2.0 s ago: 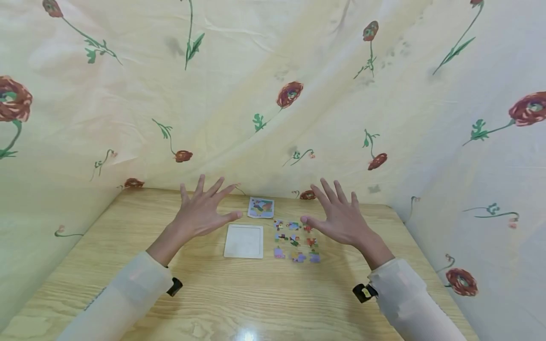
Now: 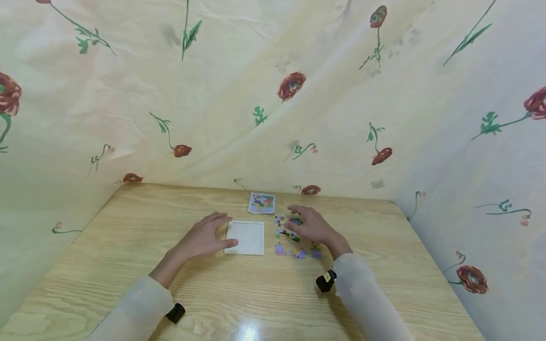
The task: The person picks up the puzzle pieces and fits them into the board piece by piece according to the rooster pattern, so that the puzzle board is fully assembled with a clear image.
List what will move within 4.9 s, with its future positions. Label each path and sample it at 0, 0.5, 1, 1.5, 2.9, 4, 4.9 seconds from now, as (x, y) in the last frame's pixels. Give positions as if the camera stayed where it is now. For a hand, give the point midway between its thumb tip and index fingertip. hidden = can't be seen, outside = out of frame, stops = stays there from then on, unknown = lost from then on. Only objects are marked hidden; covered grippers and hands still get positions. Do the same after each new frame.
pink and white jigsaw piece with rooster head: (280, 220) (280, 220) (280, 220) (279, 220) (257, 223) (238, 226) (238, 226)
right hand: (296, 216) (291, 220) (290, 222) (289, 221) (268, 223) (250, 226) (249, 226)

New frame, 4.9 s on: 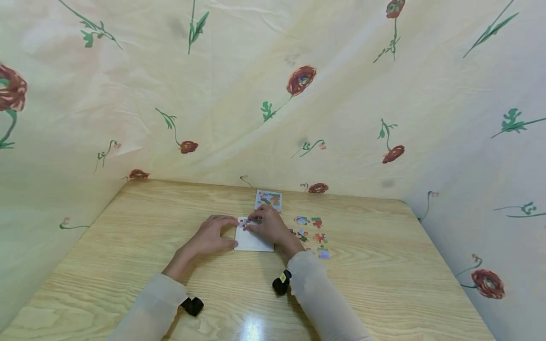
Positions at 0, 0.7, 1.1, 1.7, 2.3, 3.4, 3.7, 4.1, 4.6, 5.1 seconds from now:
light blue jigsaw piece: (302, 221) (302, 221) (302, 221) (302, 220) (302, 220) (293, 218) (286, 218) (276, 219) (262, 221) (257, 223)
right hand: (255, 224) (274, 220) (302, 218) (314, 221) (312, 221) (304, 220) (296, 220) (286, 221) (272, 223) (267, 226)

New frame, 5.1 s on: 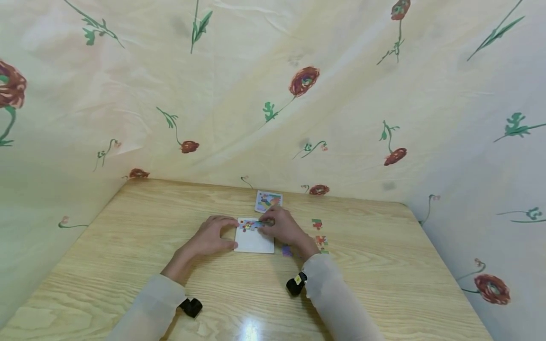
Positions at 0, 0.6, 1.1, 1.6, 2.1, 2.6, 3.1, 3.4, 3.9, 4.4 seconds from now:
right hand: (267, 227) (266, 226) (265, 226) (266, 226) (290, 221) (313, 219) (329, 222) stops

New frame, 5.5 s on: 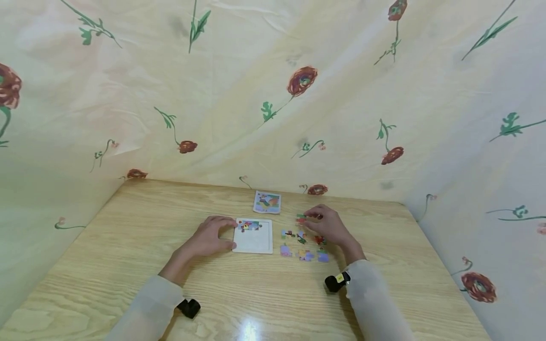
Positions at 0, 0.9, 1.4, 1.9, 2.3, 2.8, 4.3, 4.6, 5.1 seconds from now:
green and red jigsaw piece: (301, 219) (275, 221) (266, 224) stops
right hand: (312, 221) (284, 221) (276, 225) (275, 225) (274, 225) (272, 227) (297, 234) stops

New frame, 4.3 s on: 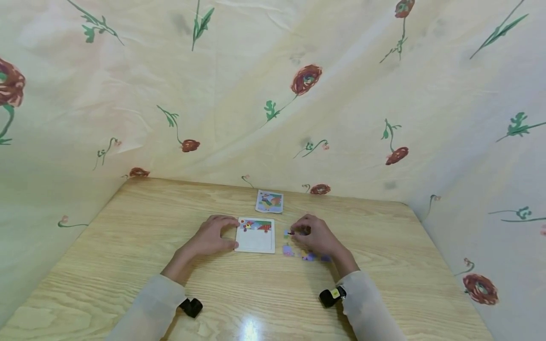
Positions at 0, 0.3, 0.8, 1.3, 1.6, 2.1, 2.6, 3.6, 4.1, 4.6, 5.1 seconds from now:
green, yellow and dark jigsaw piece: (289, 234) (289, 234) (289, 234) (286, 231) (277, 231) (263, 231) (252, 234) (246, 234) stops
right hand: (300, 235) (300, 236) (301, 237) (296, 234) (289, 232) (275, 233) (263, 234) (256, 234) stops

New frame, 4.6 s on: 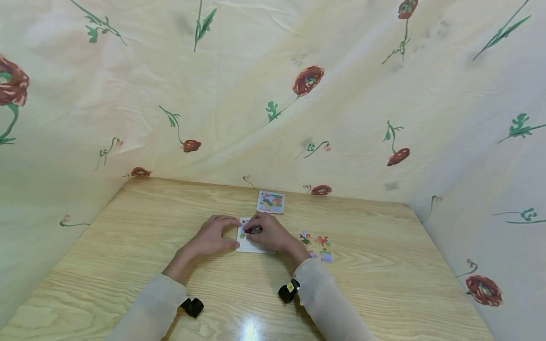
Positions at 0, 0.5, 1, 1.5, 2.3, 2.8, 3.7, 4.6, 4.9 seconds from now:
multicolored jigsaw piece with rooster wing: (305, 238) (305, 238) (305, 238) (305, 238) (305, 238) (306, 237) (307, 237) (286, 231) (276, 233)
right hand: (254, 234) (254, 234) (254, 234) (271, 228) (315, 233) (317, 238) (318, 240) (298, 234) (288, 234)

